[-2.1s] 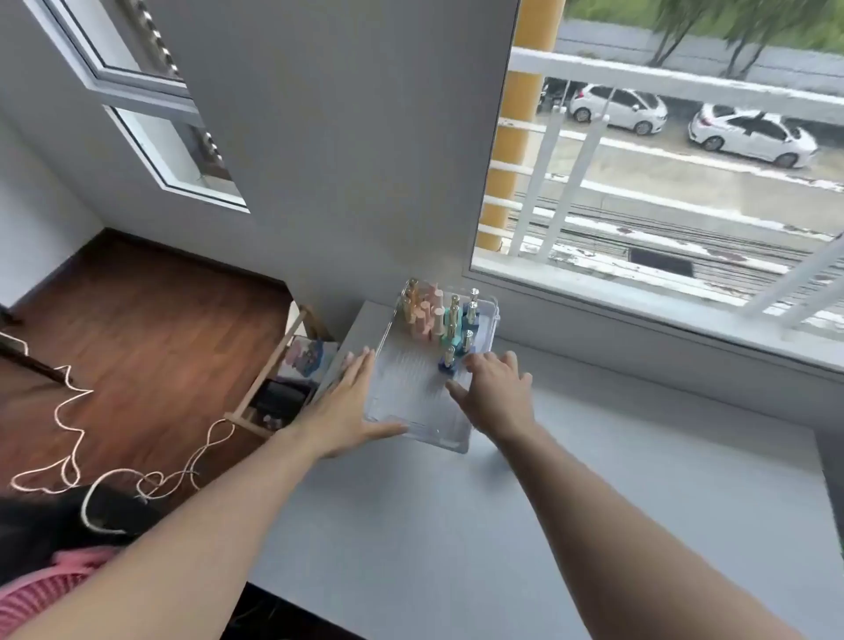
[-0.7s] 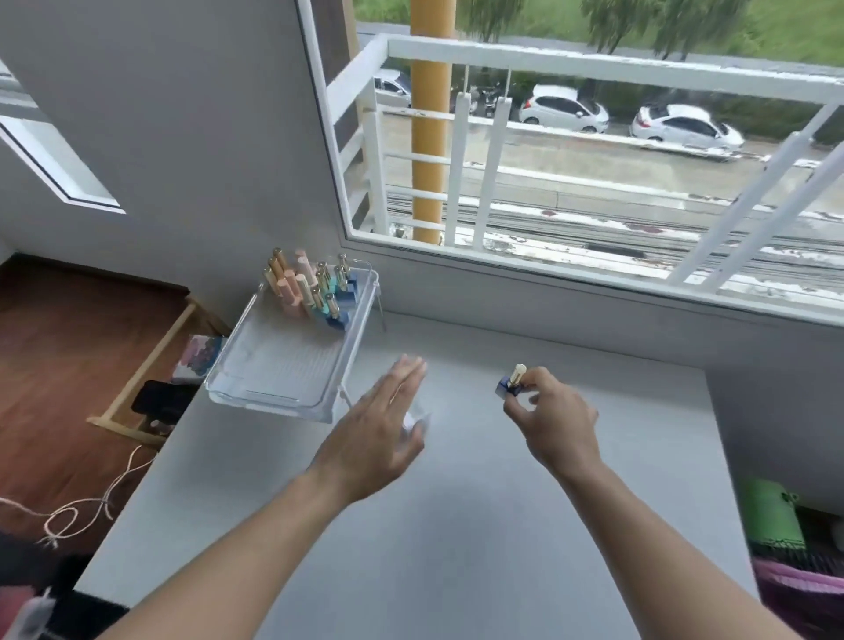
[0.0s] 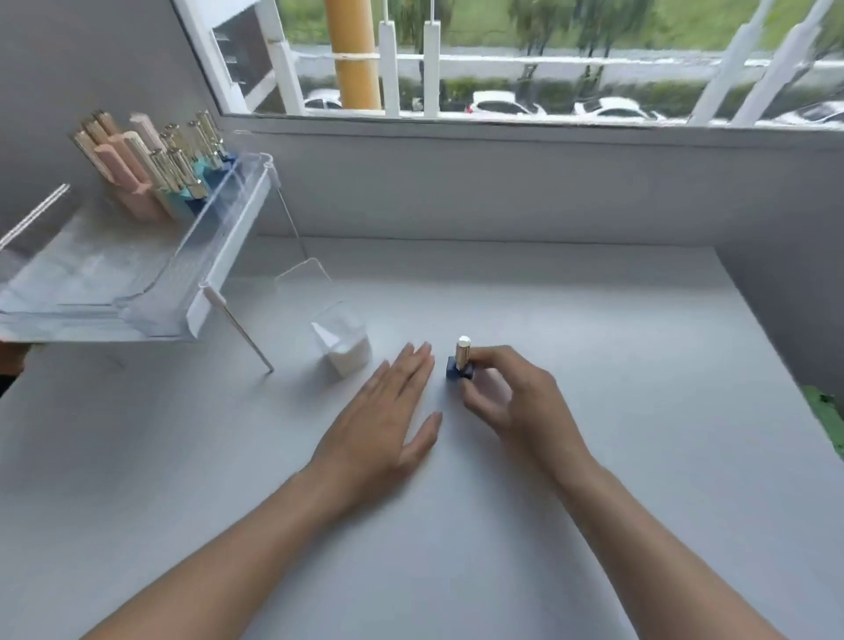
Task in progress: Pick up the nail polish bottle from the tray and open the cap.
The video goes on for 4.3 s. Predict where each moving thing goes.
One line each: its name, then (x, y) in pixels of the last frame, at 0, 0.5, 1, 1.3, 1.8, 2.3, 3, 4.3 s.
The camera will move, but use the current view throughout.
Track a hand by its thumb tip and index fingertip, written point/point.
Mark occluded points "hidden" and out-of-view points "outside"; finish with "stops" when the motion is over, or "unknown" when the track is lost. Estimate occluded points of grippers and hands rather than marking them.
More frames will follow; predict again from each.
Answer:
blue nail polish bottle: (459, 371) (443, 397) (441, 403) (434, 408) (430, 413) (436, 414) stops
gold cap with brush: (462, 351) (446, 369) (442, 375) (447, 385) (446, 402) (450, 405) (454, 398) (455, 388)
left hand: (433, 410)/(427, 349) (431, 409)/(436, 383) (440, 407)/(438, 392) (433, 408)/(430, 397) stops
right hand: (470, 386)/(463, 366) (457, 409)/(446, 385) (462, 401)/(454, 388) (460, 402)/(462, 388) (462, 394)/(461, 389) (458, 391)/(473, 392) (456, 404)/(458, 369) (458, 395)/(464, 394)

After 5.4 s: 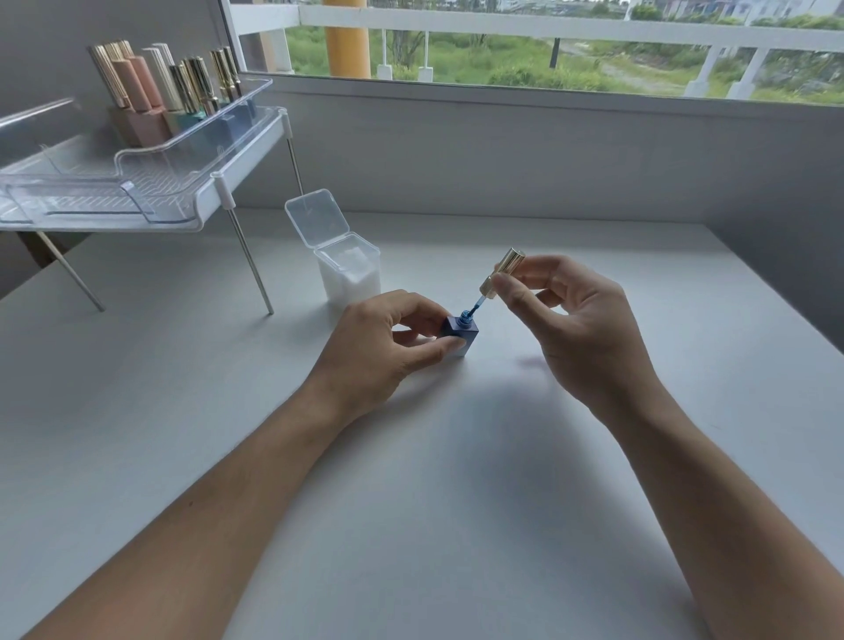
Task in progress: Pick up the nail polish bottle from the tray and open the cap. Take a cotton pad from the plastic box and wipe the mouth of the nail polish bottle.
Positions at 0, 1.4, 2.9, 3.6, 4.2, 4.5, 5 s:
gold cap with brush: (501, 273) (499, 279) (513, 354) (514, 357) (492, 346) stops
clear plastic flip-lid box: (348, 271) (348, 271) (348, 271) (348, 271) (348, 271) (348, 271) (375, 264)
left hand: (450, 341)/(448, 325) (452, 343)/(448, 326) (451, 344)/(447, 328) (455, 351)/(448, 334) (351, 273)/(320, 306) (357, 293)/(310, 271) (372, 288)/(350, 258)
right hand: (508, 279)/(506, 278) (506, 279)/(504, 279) (512, 333)/(521, 337) (511, 325)/(524, 336) (468, 354)/(480, 308) (464, 340)/(470, 311) (471, 299)/(481, 277)

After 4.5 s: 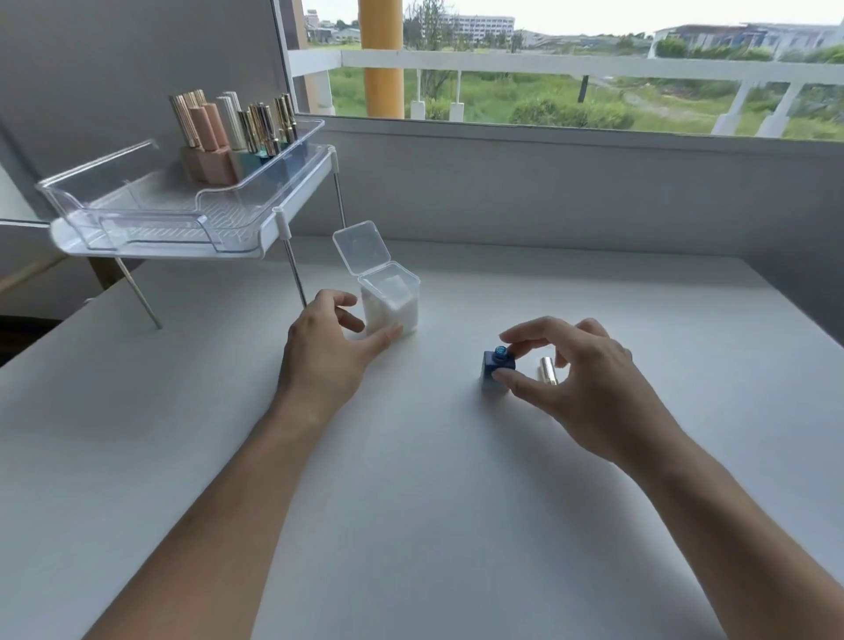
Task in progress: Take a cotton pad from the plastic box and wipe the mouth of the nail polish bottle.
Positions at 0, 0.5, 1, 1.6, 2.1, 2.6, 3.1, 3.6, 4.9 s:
clear plastic flip-lid box: (390, 298) (415, 293) (409, 281) (399, 297) (400, 290) (400, 285) (400, 289) (400, 295) (394, 293)
white cotton pad: hidden hidden hidden hidden hidden (412, 274) (407, 277) (421, 259) (484, 326)
left hand: (397, 319)/(352, 297) (412, 316)/(392, 286) (407, 310)/(385, 269) (403, 322)/(387, 280) (405, 316)/(384, 276) (401, 313)/(380, 274) (402, 316)/(382, 276) (400, 319)/(376, 293) (454, 333)/(447, 328)
right hand: (502, 370)/(508, 341) (513, 330)/(521, 309) (431, 255)/(433, 267) (399, 267)/(404, 288) (417, 270)/(419, 286) (424, 263)/(422, 280) (417, 262)/(422, 278) (443, 239)/(443, 255) (530, 311)/(521, 321)

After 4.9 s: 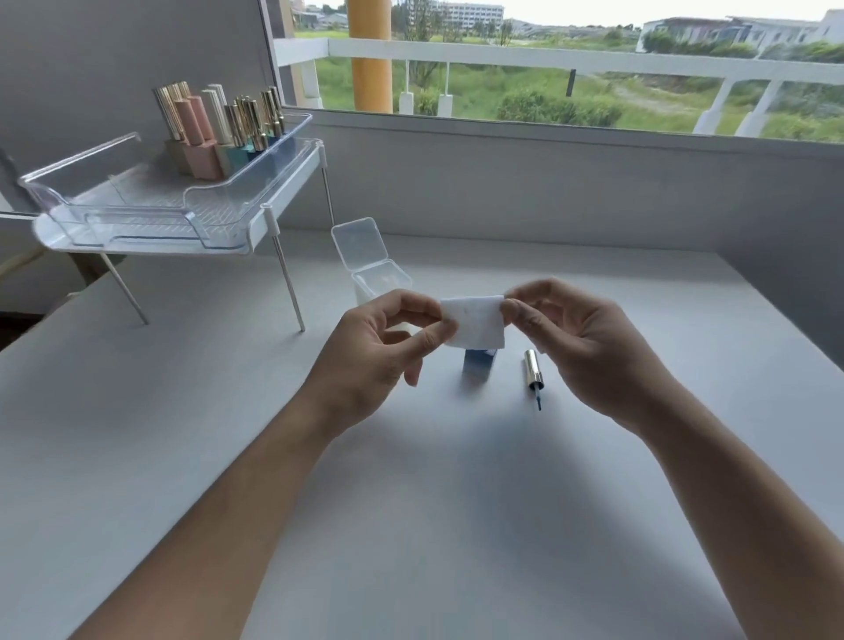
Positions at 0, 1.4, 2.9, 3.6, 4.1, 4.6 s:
blue nail polish bottle: (479, 359) (479, 359) (481, 354) (463, 342) (470, 340) (471, 342)
white cotton pad: (472, 322) (481, 340) (501, 345) (495, 342) (501, 322) (494, 334)
left hand: (443, 329)/(436, 324) (457, 340)/(443, 331) (477, 363)/(467, 350) (468, 355)/(445, 350) stops
right hand: (515, 308)/(507, 317) (509, 334)/(524, 334) (505, 341)/(492, 340) (496, 341)/(486, 342) (514, 309)/(512, 321) (504, 322)/(494, 331)

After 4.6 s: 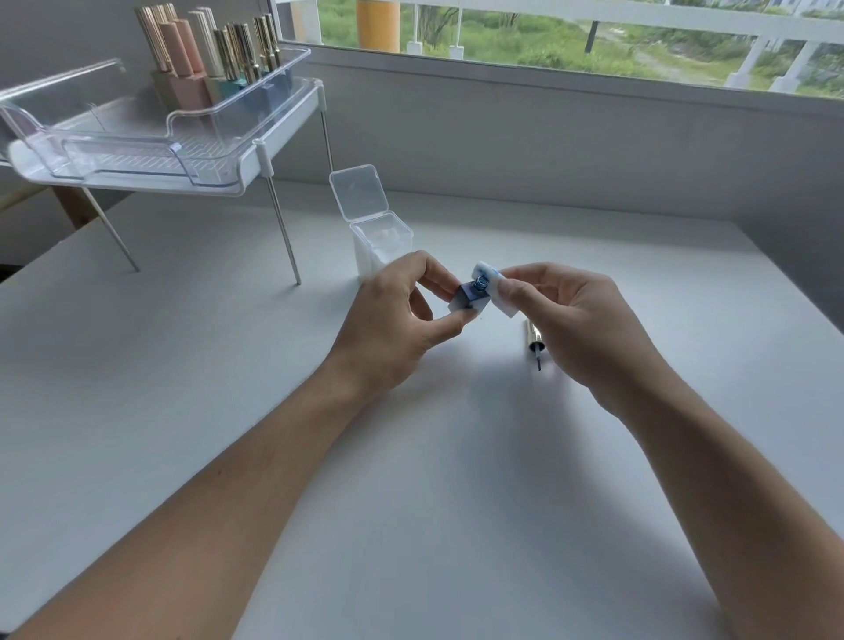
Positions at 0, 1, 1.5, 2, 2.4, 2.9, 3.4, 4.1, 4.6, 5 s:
blue nail polish bottle: (471, 297) (480, 300) (468, 296) (471, 294) (471, 297) (462, 297) (467, 321) stops
white cotton pad: (496, 288) (497, 285) (494, 291) (506, 280) (494, 288) (494, 294) (495, 302) (495, 309) (495, 313) (490, 296)
left hand: (468, 311)/(449, 300) (473, 313)/(462, 296) (466, 306)/(450, 294) (469, 306)/(450, 297) (469, 311)/(451, 301) (464, 311)/(444, 303) (456, 330)/(460, 310) (465, 345)/(457, 307) (460, 333)/(453, 305) (471, 336)/(455, 308)
right hand: (506, 275)/(495, 285) (505, 270)/(499, 283) (500, 271)/(492, 290) (512, 260)/(507, 275) (502, 274)/(493, 284) (503, 274)/(496, 293) (501, 285)/(500, 302) (502, 293)/(501, 313) (497, 295)/(498, 319) (499, 279)/(496, 296)

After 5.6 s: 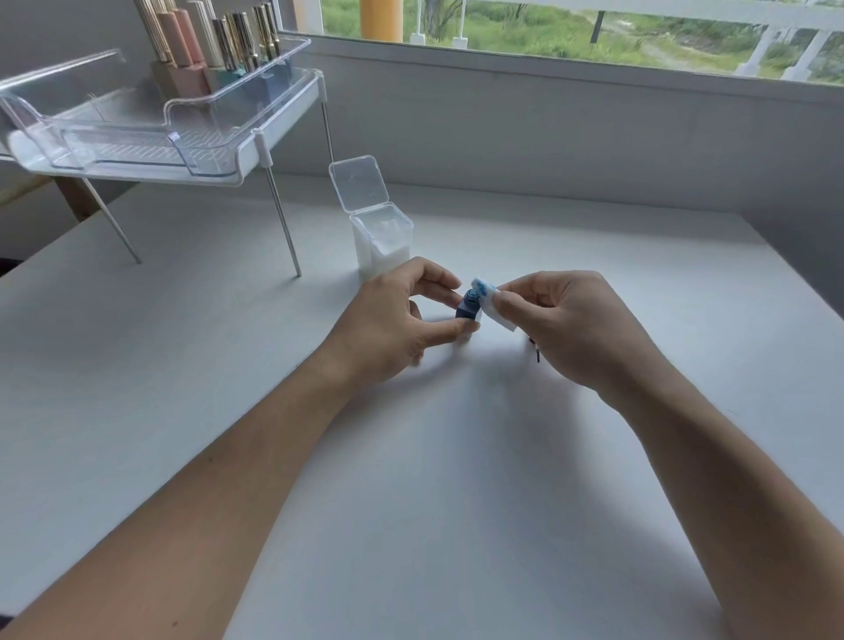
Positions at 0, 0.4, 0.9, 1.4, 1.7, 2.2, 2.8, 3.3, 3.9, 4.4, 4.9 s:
blue nail polish bottle: (468, 310) (469, 313) (468, 311) (468, 311) (470, 312) (468, 312) (469, 313) (470, 312) (468, 300) stops
white cotton pad: (491, 302) (487, 288) (490, 304) (479, 294) (492, 288) (487, 301) (481, 295) (491, 280) (472, 274) stops
left hand: (468, 329)/(449, 294) (464, 331)/(455, 297) (463, 330)/(450, 294) (465, 331)/(450, 297) (465, 329)/(451, 295) (463, 332)/(450, 296) (463, 333)/(451, 299) (468, 332)/(454, 305) (461, 310)/(460, 296) (464, 300)/(451, 295) (467, 306)/(456, 296)
right hand: (496, 285)/(495, 305) (500, 274)/(496, 286) (497, 290)/(495, 309) (491, 284)/(486, 299) (501, 274)/(503, 292) (494, 287)/(493, 305) (490, 284)/(486, 301) (506, 271)/(500, 277) (502, 282)/(487, 279) stops

